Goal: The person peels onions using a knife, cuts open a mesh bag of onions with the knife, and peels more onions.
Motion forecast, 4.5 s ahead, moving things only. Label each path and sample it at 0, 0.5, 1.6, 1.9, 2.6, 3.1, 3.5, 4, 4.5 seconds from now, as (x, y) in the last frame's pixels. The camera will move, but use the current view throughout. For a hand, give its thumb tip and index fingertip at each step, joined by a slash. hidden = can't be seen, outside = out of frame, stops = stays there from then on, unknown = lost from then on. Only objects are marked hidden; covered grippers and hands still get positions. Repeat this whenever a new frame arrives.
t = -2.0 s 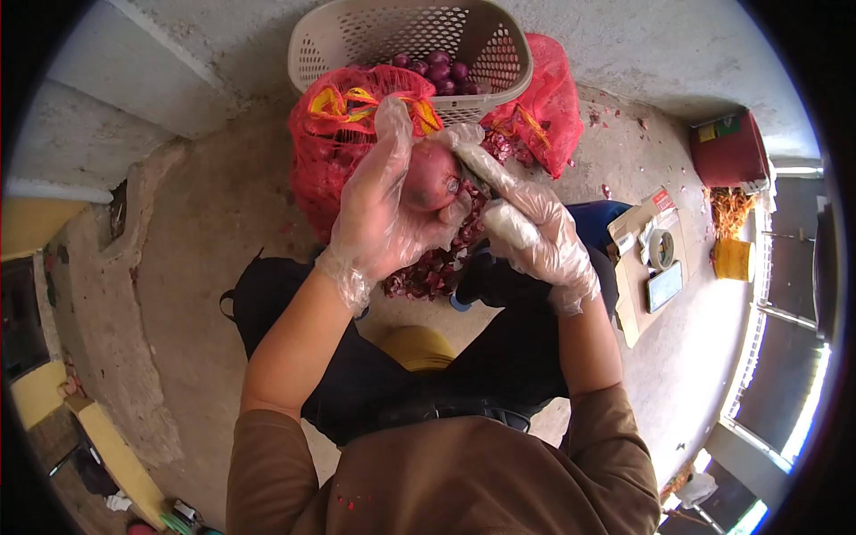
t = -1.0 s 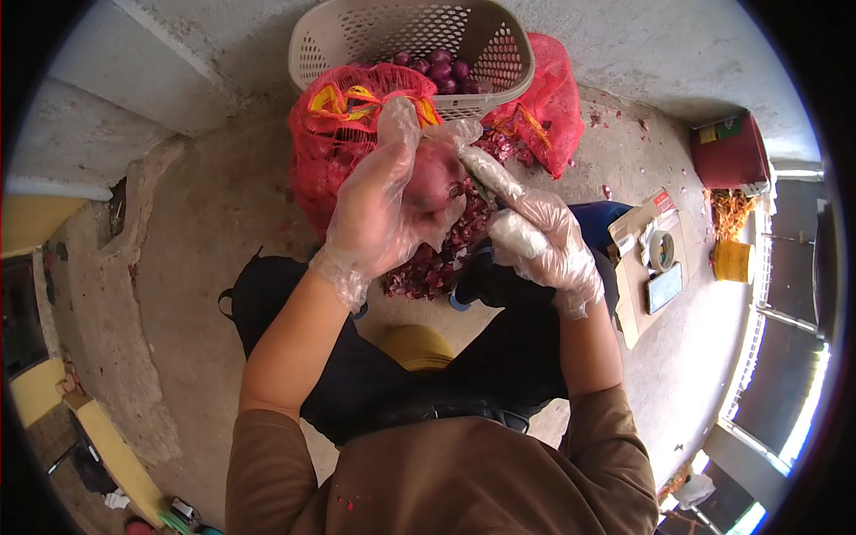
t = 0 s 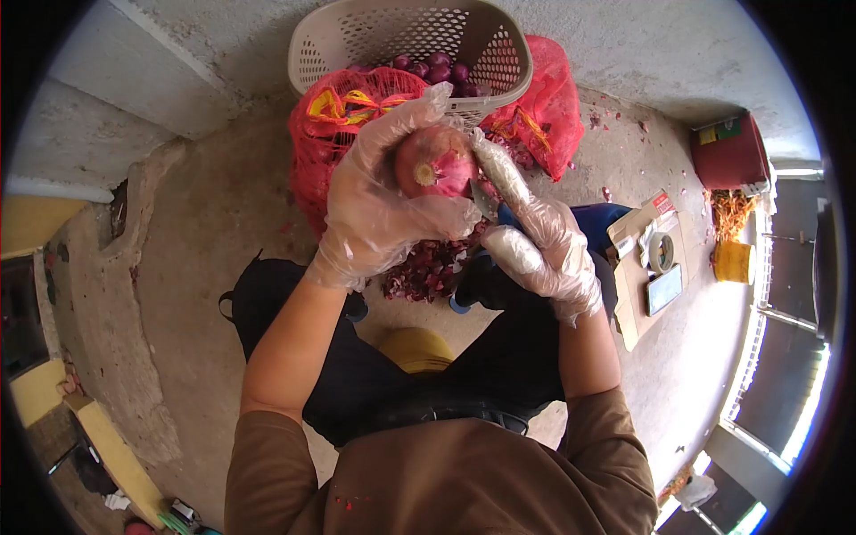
small knife with blue handle: (494, 207) (491, 206) (487, 203) (479, 192) (508, 183) (490, 205) (479, 188) (474, 190) (485, 188)
left hand: (470, 231)/(431, 105) (474, 229)/(447, 116) (477, 225)/(438, 107) (475, 215)/(437, 108) (470, 222)/(437, 105) (481, 229)/(432, 110) (479, 226)/(416, 116) stops
right hand: (487, 240)/(480, 144) (484, 233)/(481, 141) (482, 233)/(476, 145) (481, 227)/(470, 152) (497, 210)/(489, 132) (474, 229)/(489, 128) (470, 232)/(471, 138) (468, 232)/(474, 136) (481, 219)/(470, 136)

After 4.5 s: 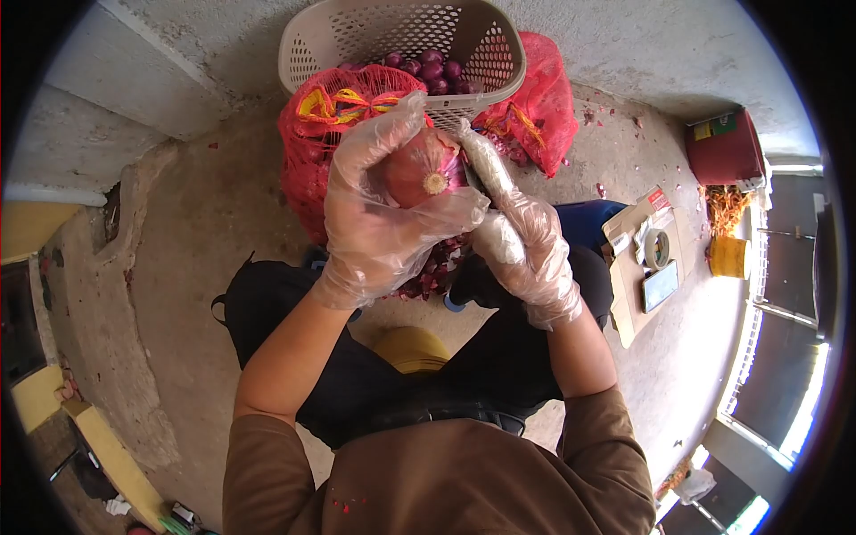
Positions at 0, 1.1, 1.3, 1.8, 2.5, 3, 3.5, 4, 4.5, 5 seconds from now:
red onion: (423, 169) (436, 156) (440, 161) (436, 168) (442, 171) (441, 176) (440, 183) (448, 184) (441, 184) (438, 188)
small knife with blue handle: (479, 187) (502, 206) (496, 193) (510, 180) (494, 201) (494, 186) (521, 207) (496, 204) (522, 177) (530, 173)
left hand: (471, 219)/(407, 121) (416, 155)/(410, 93) (428, 168)/(418, 98) (375, 161)/(441, 125) (393, 135)/(453, 125) (400, 153)/(455, 134) (394, 147)/(468, 141) (396, 152)/(468, 147) (425, 188)/(445, 114) (432, 208)/(438, 111)
right hand: (475, 219)/(463, 135) (487, 222)/(512, 108) (482, 219)/(479, 133) (504, 189)/(494, 121) (479, 228)/(490, 130) (488, 207)/(470, 148) (509, 232)/(507, 141) (481, 225)/(467, 147) (513, 192)/(493, 133) (519, 192)/(506, 127)

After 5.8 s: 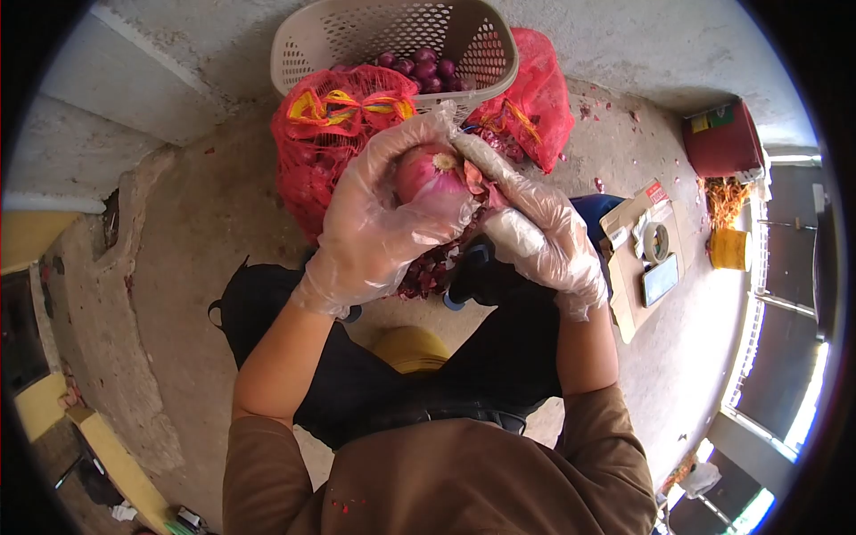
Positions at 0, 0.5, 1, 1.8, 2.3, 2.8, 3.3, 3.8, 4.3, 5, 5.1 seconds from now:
red onion: (429, 177) (427, 175) (423, 180) (440, 186) (439, 195) (423, 172) (433, 185) (442, 193) (427, 195) (425, 176) (425, 176)
small knife with blue handle: (515, 195) (511, 213) hidden hidden hidden (482, 221) (485, 220) (483, 181) (484, 194) (484, 186) (481, 187)
left hand: (457, 216)/(448, 121) (439, 200)/(440, 121) (456, 221)/(436, 127) (424, 188)/(437, 126) (438, 205)/(454, 129) (374, 176)/(432, 131) (396, 195)/(438, 130) (417, 206)/(443, 140) (417, 205)/(427, 139) (406, 159)/(434, 135) (403, 157)/(437, 135)
right hand: (488, 225)/(465, 147) (489, 224)/(486, 119) (483, 226)/(457, 147) (477, 222)/(473, 121) (511, 177)/(493, 118) (455, 249)/(476, 129) (459, 246)/(460, 141) (476, 202)/(471, 120) (468, 208)/(484, 123) (475, 200)/(473, 145) (472, 205)/(470, 147)

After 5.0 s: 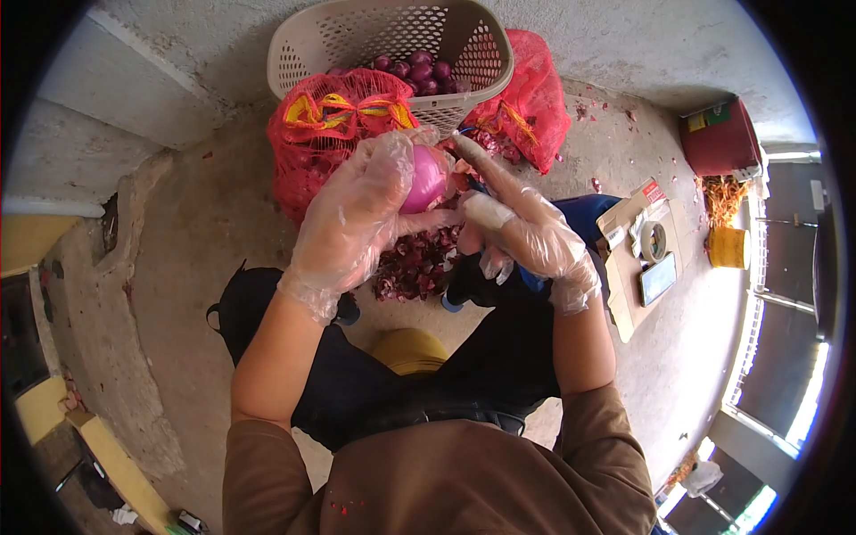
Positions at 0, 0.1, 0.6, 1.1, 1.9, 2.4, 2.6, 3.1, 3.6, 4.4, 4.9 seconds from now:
red onion: (420, 178) (419, 178) (403, 164) (391, 148) (417, 173) (419, 171) (416, 170) (409, 170) (410, 166) (412, 172) (417, 165)
small knife with blue handle: (479, 187) (476, 189) (475, 192) (468, 176) (460, 189) (478, 197) (476, 198) (476, 203) (485, 189) (469, 208) (470, 209)
left hand: (400, 162)/(429, 137) (398, 159)/(432, 137) (366, 144)/(413, 134) (358, 132)/(394, 111) (404, 167)/(427, 124) (405, 173)/(414, 124) (427, 178)/(415, 115) (445, 202)/(407, 110) (421, 182)/(398, 120) (362, 154)/(425, 137) (393, 152)/(432, 130)
right hand: (469, 201)/(468, 147) (467, 206)/(465, 149) (467, 210)/(472, 150) (468, 200)/(469, 137) (457, 219)/(445, 136) (469, 215)/(462, 127) (464, 223)/(463, 126) (467, 225)/(452, 141) (475, 220)/(466, 132) (459, 233)/(456, 134) (463, 238)/(458, 137)

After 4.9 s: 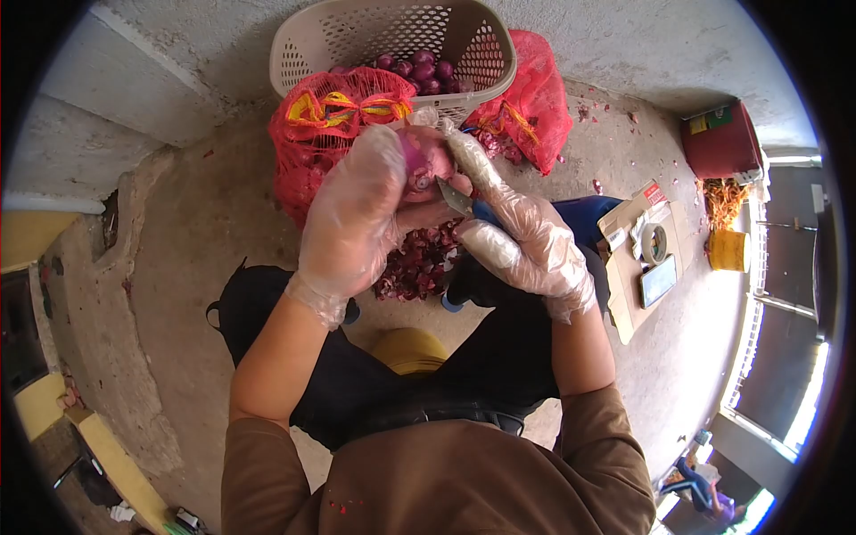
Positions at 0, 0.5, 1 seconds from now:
left hand: (396, 151)/(435, 129) (413, 161)/(419, 120) (381, 138)/(429, 132)

